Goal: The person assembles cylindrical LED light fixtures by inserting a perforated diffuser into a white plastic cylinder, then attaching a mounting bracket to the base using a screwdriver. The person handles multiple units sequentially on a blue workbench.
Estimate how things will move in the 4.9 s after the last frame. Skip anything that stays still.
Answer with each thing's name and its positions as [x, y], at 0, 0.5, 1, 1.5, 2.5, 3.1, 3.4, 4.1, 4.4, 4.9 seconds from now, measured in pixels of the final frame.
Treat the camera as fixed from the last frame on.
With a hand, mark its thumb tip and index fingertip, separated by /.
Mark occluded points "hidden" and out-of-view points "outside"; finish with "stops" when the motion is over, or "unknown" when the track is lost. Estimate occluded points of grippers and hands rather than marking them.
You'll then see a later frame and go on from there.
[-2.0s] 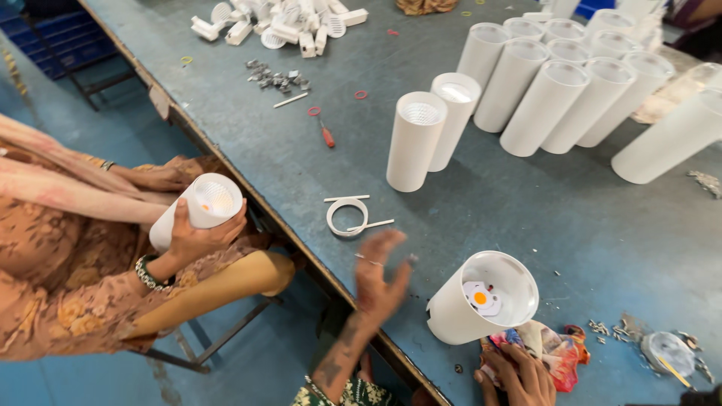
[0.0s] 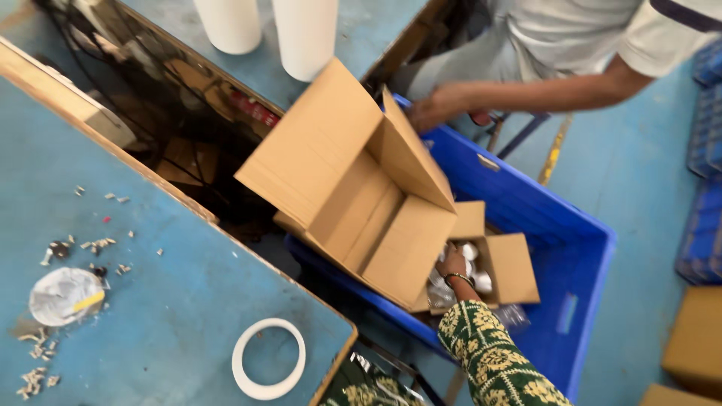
right hand: [431, 259]/[447, 234] [423, 282]/[435, 259] [456, 353]/[453, 320] outside unknown

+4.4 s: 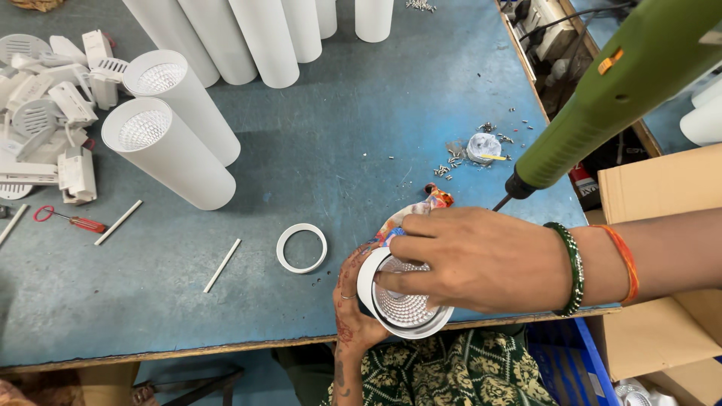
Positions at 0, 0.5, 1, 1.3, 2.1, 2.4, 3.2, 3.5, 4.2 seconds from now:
white cylindrical LED housing: [400, 293] [384, 268] [382, 264] [382, 265] [384, 262] [383, 276] [383, 276] [383, 276] [385, 264]
faceted silver reflector cup: [407, 295] [384, 261] [380, 258] [382, 257] [385, 255] [382, 262] [382, 262] [382, 262] [387, 252]
white retaining ring: [301, 248] [301, 248] [301, 248] [301, 248] [301, 248] [301, 248] [359, 252] [384, 257] [393, 255]
left hand: [413, 299]/[372, 249] [408, 292]/[362, 244] [409, 287]/[361, 239] [409, 288]/[363, 238] [410, 292]/[359, 238] [335, 283]/[294, 253] [377, 292]/[311, 252] [389, 299]/[330, 238] [418, 291]/[356, 231]
right hand: [432, 307]/[391, 277] [413, 267]/[369, 248] [404, 276]/[363, 242] [416, 273]/[363, 258] [406, 281]/[367, 240] [441, 260]/[402, 226] [478, 271]/[433, 234] [456, 280]/[408, 238] [437, 277]/[353, 262]

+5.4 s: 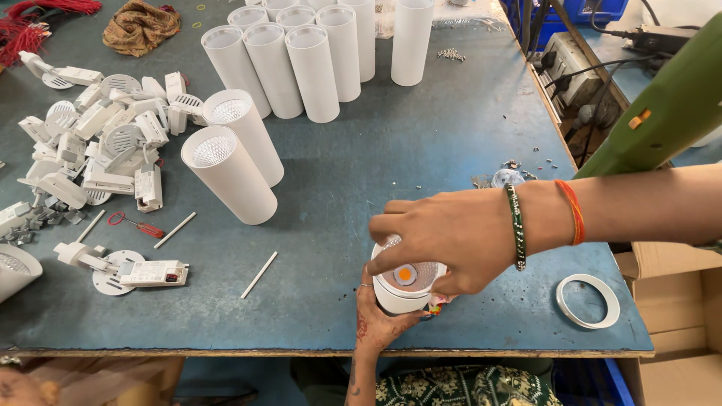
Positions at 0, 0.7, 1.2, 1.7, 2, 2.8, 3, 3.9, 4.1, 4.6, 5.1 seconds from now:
white cylindrical LED housing: [404, 277] [404, 275] [402, 275] [402, 275] [405, 275] [402, 275] [407, 276] [418, 255] [417, 254] [405, 278] [404, 278]
faceted silver reflector cup: [406, 268] [407, 265] [404, 265] [403, 265] [407, 267] [403, 265] [410, 268] [427, 239] [424, 240] [409, 269] [404, 265]
white retaining ring: [406, 263] [408, 262] [407, 262] [405, 263] [409, 262] [405, 263] [410, 264] [434, 229] [427, 236] [406, 268] [407, 265]
right hand: [445, 291]/[367, 273] [446, 282]/[377, 279] [443, 280]/[372, 278] [421, 297]/[385, 246] [446, 298]/[361, 268] [435, 294]/[374, 248] [436, 295]/[374, 264] [450, 253]/[403, 217] [438, 256]/[412, 207] [429, 295]/[359, 263] [427, 290]/[392, 249]

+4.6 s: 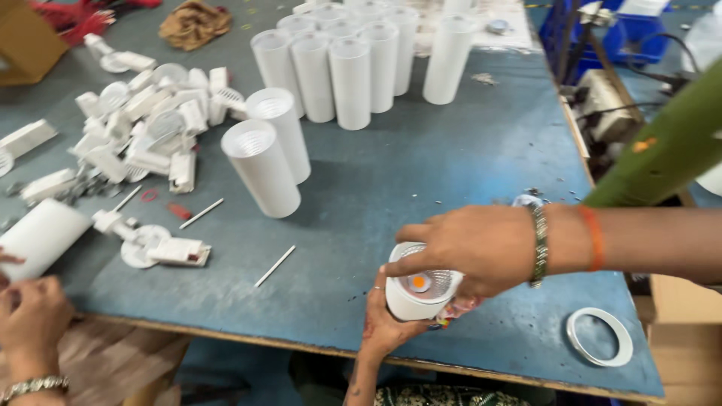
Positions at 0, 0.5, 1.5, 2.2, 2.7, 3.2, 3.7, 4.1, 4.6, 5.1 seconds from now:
white cylindrical LED housing: [421, 284] [419, 284] [395, 293] [415, 280] [417, 277] [417, 268] [428, 275] [432, 272] [434, 275] [428, 270]
faceted silver reflector cup: [425, 276] [421, 272] [390, 285] [414, 268] [417, 266] [427, 249] [432, 261] [433, 261] [433, 266] [431, 261]
white retaining ring: [425, 272] [426, 270] [428, 276] [422, 266] [423, 263] [427, 247] [429, 262] [431, 261] [432, 267] [427, 263]
left hand: [440, 318]/[410, 261] [437, 321]/[413, 264] [399, 314]/[379, 278] [433, 314]/[411, 262] [436, 311]/[411, 259] [399, 284]/[402, 243] [437, 226]/[428, 229] [436, 225]/[433, 230] [436, 229]/[440, 233] [426, 229]/[434, 234]
right hand: [446, 300]/[381, 262] [445, 296]/[412, 253] [436, 295]/[438, 259] [431, 285]/[445, 245] [418, 286]/[448, 247] [430, 302]/[432, 253] [431, 302]/[436, 265] [429, 306]/[436, 267] stops

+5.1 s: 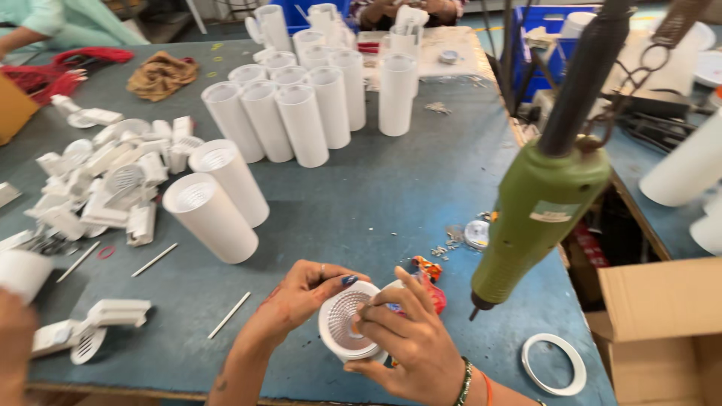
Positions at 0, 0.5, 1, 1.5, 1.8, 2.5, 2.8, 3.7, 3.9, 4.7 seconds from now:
white cylindrical LED housing: [353, 325] [350, 324] [353, 327] [357, 330] [352, 335] [354, 330] [355, 334] [354, 332] [355, 335] [340, 318]
left hand: [353, 280]/[365, 283] [351, 281]/[363, 281] [355, 278]/[369, 283] [351, 277]/[365, 282] [374, 284]/[364, 288] [364, 276]/[366, 283] [368, 283]/[363, 284] [350, 279]/[364, 286] [367, 281]/[361, 284] [333, 286]/[346, 280]
right hand: [349, 371]/[355, 327] [346, 373]/[352, 323] [351, 372]/[355, 323] [354, 374]/[350, 333] [354, 372]/[349, 341] [357, 372]/[350, 340] [356, 372]/[350, 341] [357, 373]/[351, 340] [357, 373]/[352, 345] [369, 353]/[350, 342]

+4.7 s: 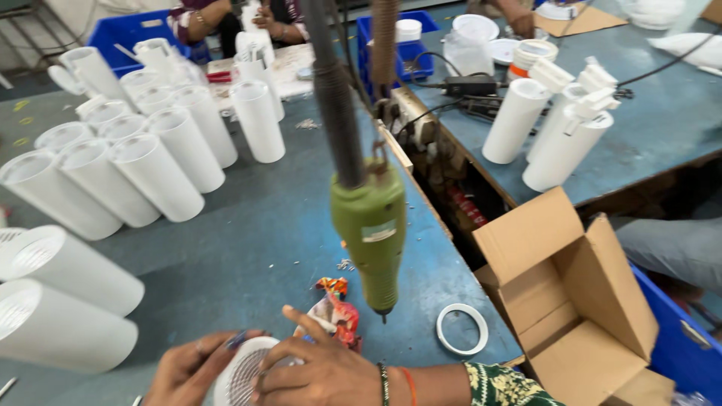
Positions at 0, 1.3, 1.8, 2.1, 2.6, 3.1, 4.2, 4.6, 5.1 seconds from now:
white cylindrical LED housing: [250, 381] [264, 382] [252, 401] [266, 379] outside outside [259, 395] outside outside
faceted silver reflector cup: [250, 378] [256, 379] [247, 384] [266, 364] [249, 390] [258, 389] [255, 374] [255, 391] outside
white retaining ring: [250, 377] [261, 377] [252, 379] [265, 362] [248, 388] [257, 388] [254, 373] [254, 390] [263, 405]
left hand: [238, 348]/[252, 335] [237, 341]/[262, 332] [269, 337]/[269, 332] [250, 329]/[254, 321] [259, 337]/[251, 339] [271, 338]/[277, 329] [248, 330]/[248, 324] [268, 333]/[274, 328] [255, 333]/[259, 330]
right hand: outside/[264, 405] outside/[269, 394] outside [315, 371]/[292, 369] outside outside [299, 383]/[262, 397] outside [315, 387]/[275, 395]

